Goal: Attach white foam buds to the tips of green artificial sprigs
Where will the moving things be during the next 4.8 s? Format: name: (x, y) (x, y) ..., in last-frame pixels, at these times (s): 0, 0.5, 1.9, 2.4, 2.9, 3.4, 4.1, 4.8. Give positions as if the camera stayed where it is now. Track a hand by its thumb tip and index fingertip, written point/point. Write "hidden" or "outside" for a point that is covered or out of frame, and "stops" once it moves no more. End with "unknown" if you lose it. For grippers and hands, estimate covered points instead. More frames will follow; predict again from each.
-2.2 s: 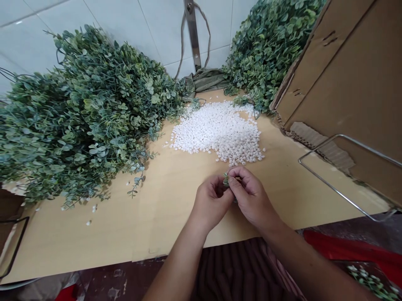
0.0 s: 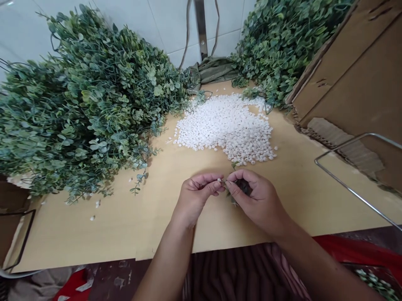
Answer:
green artificial sprig: (239, 186) (242, 187) (242, 187) (243, 188) (240, 182) (243, 194) (239, 179) (237, 203)
white foam bud: (219, 180) (222, 180) hidden (227, 186) hidden hidden hidden hidden
left hand: (225, 183)/(222, 178) (227, 183)/(223, 178) (233, 188)/(226, 183) (235, 188)/(228, 184) (234, 184)/(227, 170) (245, 183)/(239, 186) (247, 191)/(238, 192) (251, 197)/(241, 192)
right hand: (229, 183)/(228, 187) (232, 183)/(231, 187) (231, 187)/(232, 191) (232, 187)/(232, 192) (254, 179)/(255, 177) (252, 189)/(253, 191) (239, 223)/(231, 232) (236, 190)/(228, 186)

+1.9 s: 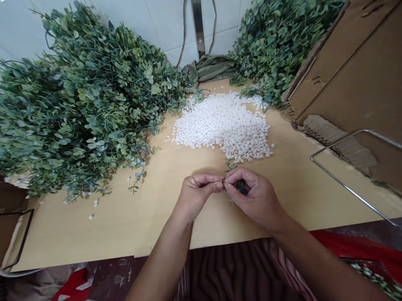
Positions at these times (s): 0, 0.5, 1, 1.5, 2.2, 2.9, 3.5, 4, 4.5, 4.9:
green artificial sprig: (239, 184) (240, 185) (237, 179) (239, 191) (235, 176) (233, 200) (233, 198) (233, 197) (233, 199) (233, 202)
white foam bud: hidden hidden hidden hidden hidden hidden hidden (212, 155) (224, 179) (225, 180)
left hand: (230, 185)/(223, 180) (231, 185)/(225, 181) (230, 181)/(224, 167) (241, 180)/(235, 183) (243, 188)/(235, 189) (246, 193)/(237, 188) (204, 147)/(209, 145) (216, 157)/(212, 157) (229, 181)/(225, 174) (230, 182)/(225, 177)
right hand: (228, 184)/(229, 188) (229, 184)/(229, 189) (249, 176)/(251, 174) (247, 185)/(249, 187) (235, 218)/(227, 226) (232, 186)/(225, 183) (229, 179)/(227, 176) (229, 179)/(229, 181) (231, 183)/(232, 187) (230, 184)/(231, 188)

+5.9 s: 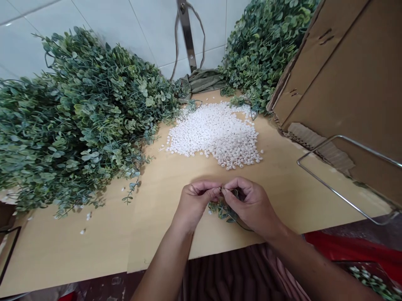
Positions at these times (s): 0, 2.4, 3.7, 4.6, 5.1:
green artificial sprig: (132, 188) (103, 183) (230, 208) (227, 215) (230, 218)
white foam bud: hidden hidden (203, 155) (212, 184) (214, 186)
left hand: (226, 189)/(221, 187) (108, 185)/(115, 182) (200, 155)/(205, 155) (217, 187)/(215, 181) (220, 188)/(216, 183)
right hand: (225, 190)/(225, 195) (229, 245)/(225, 221) (226, 177)/(228, 189) (222, 190)/(228, 202) (222, 192)/(228, 203)

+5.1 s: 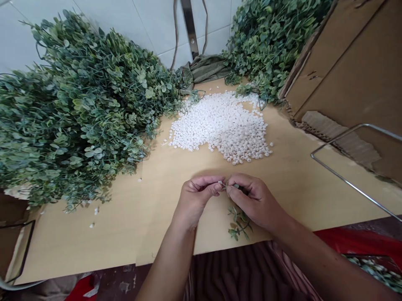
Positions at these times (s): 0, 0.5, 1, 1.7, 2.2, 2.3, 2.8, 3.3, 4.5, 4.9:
green artificial sprig: (239, 216) (239, 217) (238, 217) (242, 218) (244, 221) (243, 221) (244, 222) (247, 225) (256, 221) (271, 229)
white foam bud: (220, 182) (222, 183) hidden hidden hidden hidden hidden hidden (240, 183) (261, 181)
left hand: (226, 185)/(222, 179) (228, 186)/(224, 180) (231, 188)/(225, 181) (233, 186)/(226, 181) (232, 186)/(225, 181) (232, 186)/(226, 182) (230, 183)/(228, 179) (232, 184)/(228, 182) (264, 235)/(261, 232) (248, 207)/(246, 205)
right hand: (229, 188)/(236, 200) (230, 188)/(237, 201) (229, 189)/(237, 199) (230, 187)/(235, 198) (228, 188)/(229, 199) (227, 187)/(226, 198) (227, 185)/(227, 195) (227, 187)/(226, 197) (254, 173)/(247, 177) (236, 187)/(230, 183)

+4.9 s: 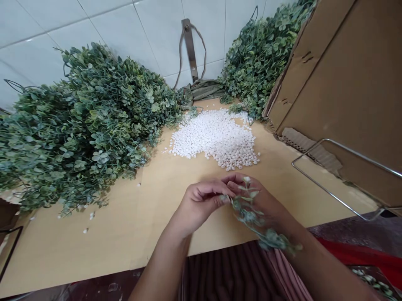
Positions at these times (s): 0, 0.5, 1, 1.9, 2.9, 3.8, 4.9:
green artificial sprig: (254, 219) (235, 208) (237, 202) (235, 202) (229, 205) (230, 205) (241, 195)
white foam bud: (247, 180) (223, 198) (225, 193) (220, 194) (216, 201) (217, 202) (235, 183)
white foam bud: hidden hidden hidden hidden (218, 186) (218, 187) (238, 168)
left hand: (236, 201)/(235, 200) (229, 188)/(225, 186) (205, 157)/(208, 154) (210, 162)/(211, 163) (221, 186)/(218, 183) (223, 189)/(220, 184) (232, 196)/(230, 186)
right hand: (227, 186)/(223, 184) (221, 188)/(218, 194) (228, 184)/(230, 196) (227, 185)/(231, 199) (223, 191)/(233, 204) (223, 191)/(230, 204) (235, 171)/(230, 180)

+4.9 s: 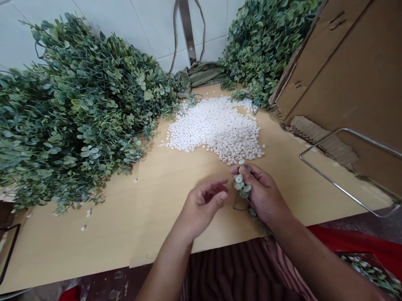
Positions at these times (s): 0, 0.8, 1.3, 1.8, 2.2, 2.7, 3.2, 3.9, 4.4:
green artificial sprig: (244, 192) (246, 198) (241, 202) (239, 200) (240, 200) (238, 189) stops
white foam bud: (239, 179) (257, 171) (244, 177) (241, 175) (242, 176) (241, 173) (235, 173) stops
white foam bud: (242, 163) (277, 180) (265, 189) (265, 187) (264, 185) hidden hidden hidden hidden
white foam bud: hidden hidden hidden hidden hidden (209, 163) (215, 179) stops
left hand: (235, 194)/(232, 182) (239, 192)/(232, 190) (195, 156)/(195, 154) (198, 151)/(197, 150) (198, 150)/(199, 150) (210, 163)/(212, 161) (218, 180)/(217, 172) (220, 182)/(219, 174) (221, 182)/(220, 175)
right hand: (238, 167)/(232, 176) (244, 235)/(225, 227) (239, 207)/(239, 217) (232, 198)/(238, 209) (232, 196)/(240, 208) (229, 185)/(229, 195) (226, 185)/(229, 196) (230, 185)/(233, 196) (230, 185)/(232, 195)

